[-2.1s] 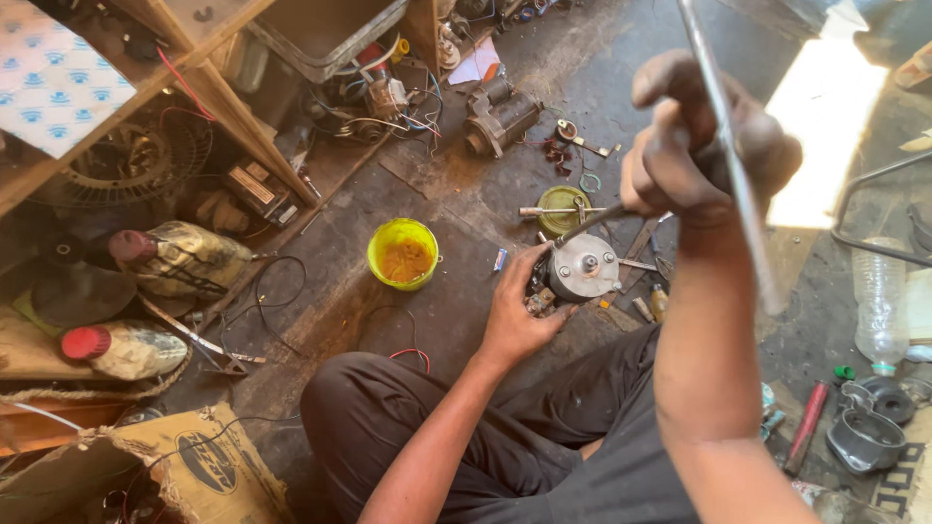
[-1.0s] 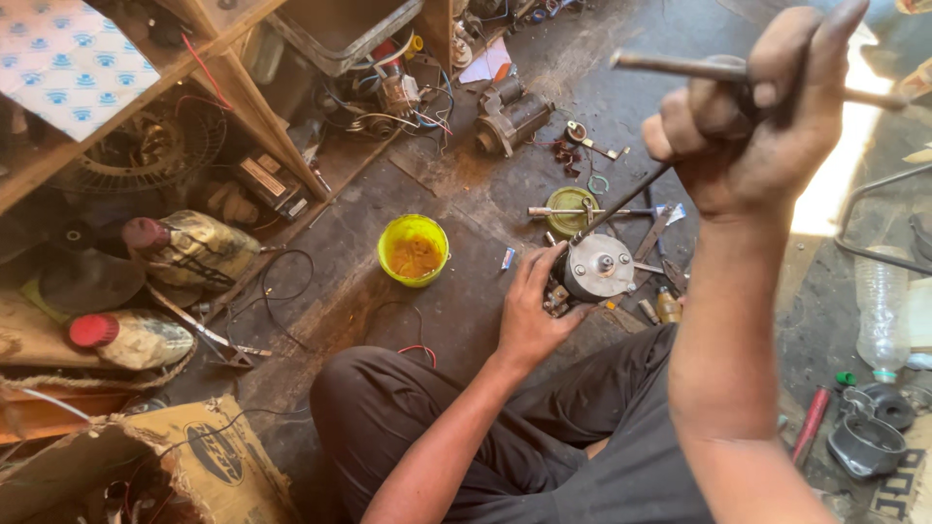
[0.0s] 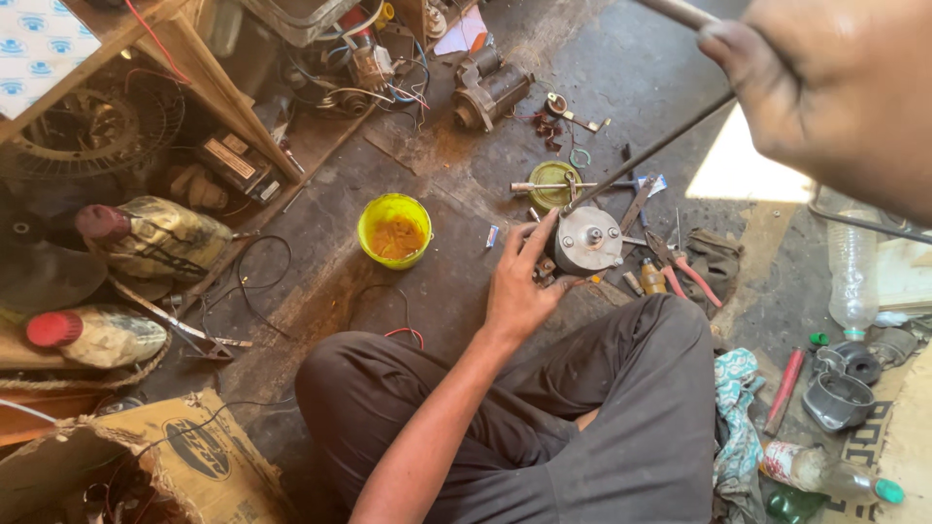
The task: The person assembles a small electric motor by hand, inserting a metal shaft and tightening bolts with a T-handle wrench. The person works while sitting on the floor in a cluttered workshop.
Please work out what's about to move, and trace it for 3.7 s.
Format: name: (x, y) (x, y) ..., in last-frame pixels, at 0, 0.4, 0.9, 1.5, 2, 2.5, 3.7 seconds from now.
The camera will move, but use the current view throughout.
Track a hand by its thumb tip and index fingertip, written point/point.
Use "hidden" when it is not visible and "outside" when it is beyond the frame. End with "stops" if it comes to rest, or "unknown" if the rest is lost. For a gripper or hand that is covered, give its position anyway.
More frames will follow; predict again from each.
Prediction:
T-handle socket wrench: (692, 121) (727, 126) (654, 157) (701, 166) (679, 163) (721, 165) hidden
left hand: (582, 287)/(554, 209) (580, 289)/(562, 211) (583, 292)/(559, 217) (590, 291)/(582, 202) (589, 295)/(585, 205) (593, 296)/(587, 205) (590, 297)/(575, 204)
right hand: (716, 58)/(730, 42) (746, 103)/(718, 78) (682, 138)/(730, 136) (762, 171)/(794, 128) (774, 110)/(746, 103) (811, 134)/(789, 114) unknown

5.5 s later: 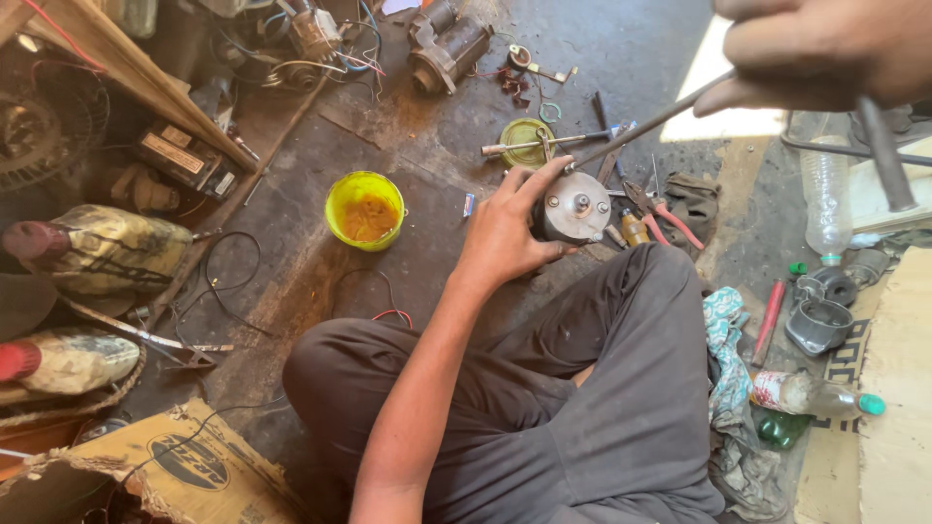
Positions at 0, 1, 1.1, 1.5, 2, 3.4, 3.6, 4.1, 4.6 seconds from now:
T-handle socket wrench: (684, 103) (637, 78) (632, 76) (678, 96) (707, 82) (754, 172) (745, 206) (712, 192) (716, 192)
left hand: (572, 255)/(566, 154) (570, 253)/(550, 162) (571, 250)/(553, 157) (587, 242)/(558, 152) (590, 246)/(563, 161) (605, 261)/(593, 190) (610, 258)/(611, 231) (569, 260)/(551, 172) (574, 252)/(536, 186)

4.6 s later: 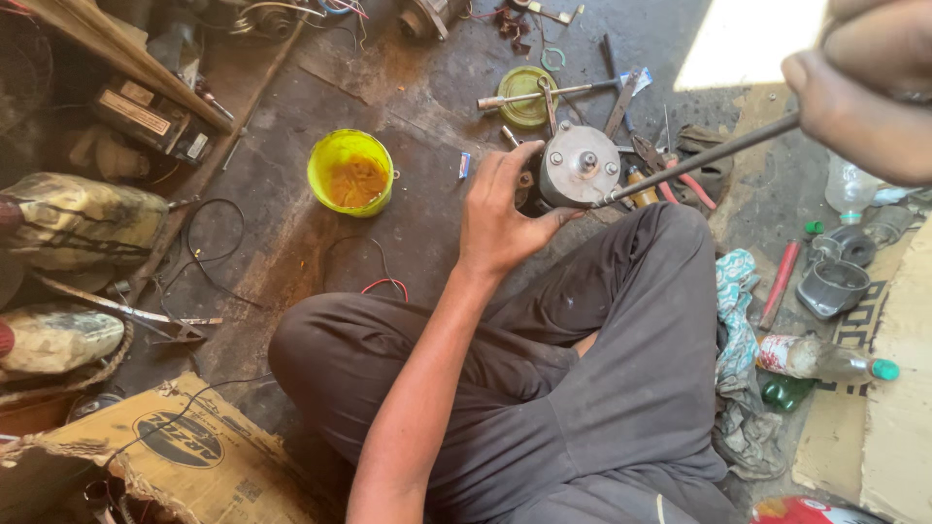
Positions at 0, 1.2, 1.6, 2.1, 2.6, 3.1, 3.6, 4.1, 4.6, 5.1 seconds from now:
T-handle socket wrench: (735, 146) (752, 142) (741, 139) (755, 158) (761, 163) (721, 156) (731, 122) (761, 163) (746, 143) (735, 156)
left hand: (576, 215)/(536, 142) (586, 223)/(581, 132) (580, 216)/(550, 134) (616, 211)/(617, 168) (630, 209)/(629, 180) (588, 216)/(568, 110) (584, 211)/(564, 109) (618, 206)/(617, 182) (575, 216)/(555, 116) (569, 211)/(539, 111)
right hand: (809, 113)/(858, 114) (833, 134)/(872, 93) (790, 130)/(854, 109) (825, 172)/(865, 123) (856, 165)/(896, 112) (809, 128)/(877, 107) (797, 131)/(865, 99) (839, 165)/(891, 118) (820, 156)/(861, 110) (822, 173)/(864, 130)

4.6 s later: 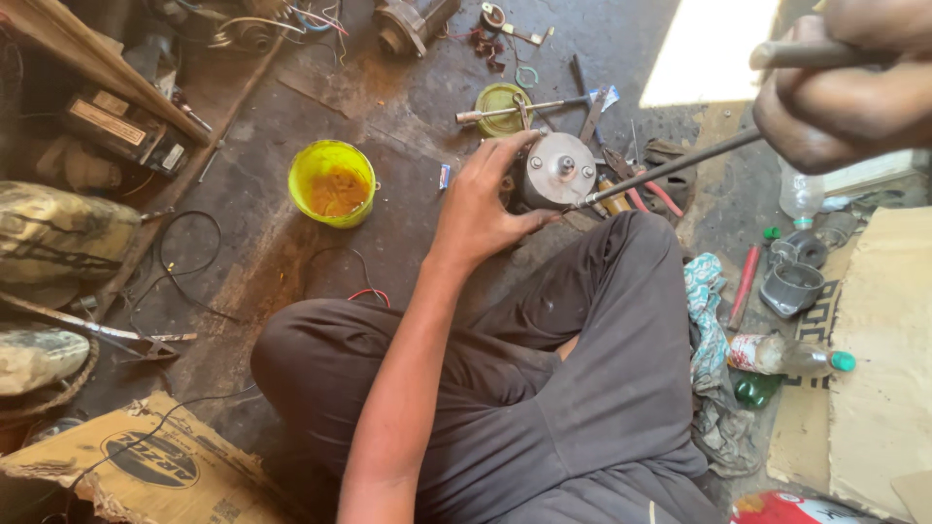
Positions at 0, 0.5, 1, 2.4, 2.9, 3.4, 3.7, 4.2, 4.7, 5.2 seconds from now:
T-handle socket wrench: (709, 151) (699, 164) (707, 160) (696, 149) (700, 157) (710, 144) (690, 86) (666, 86) (639, 101) (634, 49)
left hand: (553, 223)/(532, 128) (548, 219)/(517, 122) (552, 221)/(513, 152) (567, 223)/(579, 157) (563, 221)/(566, 117) (571, 215)/(559, 118) (559, 179)/(555, 137) (565, 194)/(563, 139) (555, 163)/(549, 142) (546, 165)/(539, 141)
right hand: (774, 162)/(807, 120) (777, 178)/(811, 138) (775, 185)/(814, 146) (748, 151)/(750, 99) (751, 148)/(800, 140) (744, 131)/(772, 109) (727, 112)/(738, 85) (704, 110)/(698, 74) (738, 10)/outside outside

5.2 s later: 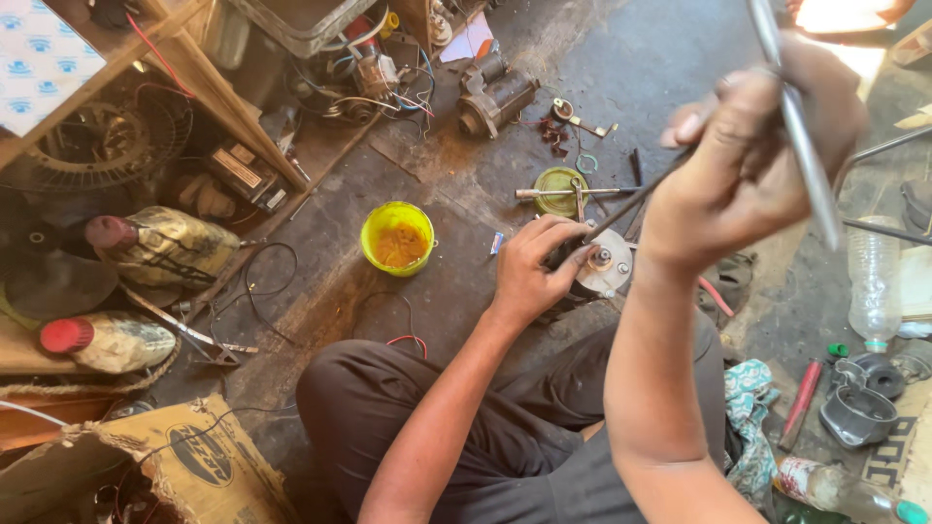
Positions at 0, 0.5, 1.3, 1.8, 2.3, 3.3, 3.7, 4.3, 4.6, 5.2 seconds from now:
T-handle socket wrench: (670, 169) (661, 189) (657, 211) (716, 153) (681, 184) (689, 203) (719, 186) (724, 207) (725, 208) (693, 231)
left hand: (590, 248)/(587, 226) (590, 250)/(587, 225) (588, 256)/(588, 233) (595, 257)/(596, 233) (591, 305)/(574, 235) (590, 306)/(572, 235) (599, 306)/(583, 231) (609, 289)/(593, 242) (608, 288)/(590, 241) (602, 272)/(598, 241)
right hand: (787, 101)/(794, 47) (812, 60)/(800, 7) (872, 82)/(722, 71) (793, 118)/(758, 77) (715, 182)/(739, 141) (725, 184)/(750, 167) (749, 175)/(783, 170) (727, 198)/(767, 174) (725, 212)/(772, 182) (726, 229)/(785, 192)

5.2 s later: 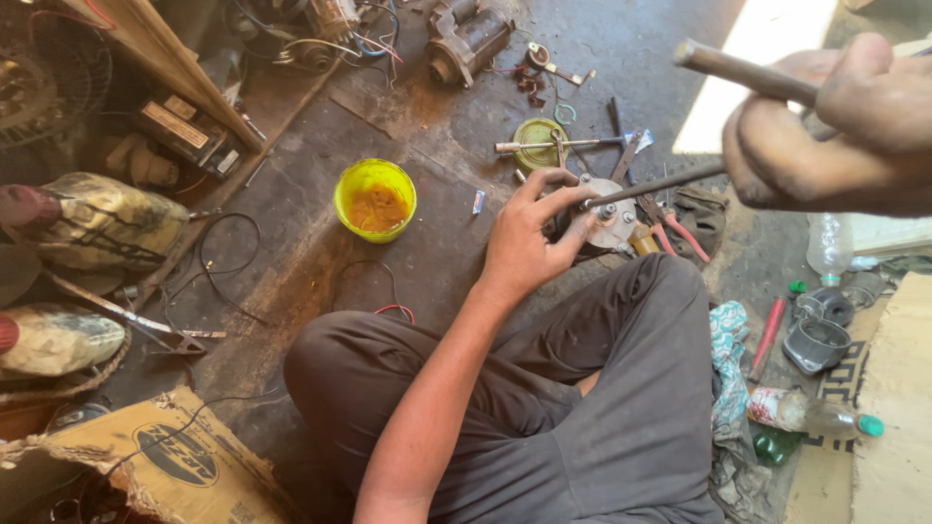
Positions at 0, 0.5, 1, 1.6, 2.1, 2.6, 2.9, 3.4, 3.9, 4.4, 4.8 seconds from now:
T-handle socket wrench: (696, 175) (706, 131) (767, 111) (730, 122) (731, 155) (756, 146) (771, 141) (729, 172) (694, 176) (692, 190) (751, 170)
small electric motor with silver end cap: (597, 218) (595, 219) (596, 218) (596, 219) (596, 218) (601, 218) (595, 216) (570, 216) (561, 211) (564, 213) (568, 217)
left hand: (596, 224)/(591, 192) (600, 260)/(588, 190) (602, 260)/(590, 189) (603, 261)/(588, 188) (602, 262)/(590, 188) (609, 259)/(591, 187) (626, 232)/(625, 188) (614, 218)/(614, 199) (601, 221)/(598, 204) (605, 230)/(605, 207) (609, 240)/(608, 203)
right hand: (732, 170)/(792, 128) (697, 122)/(759, 64) (722, 155)/(747, 97) (742, 162)/(755, 111) (751, 169)/(754, 124) unknown

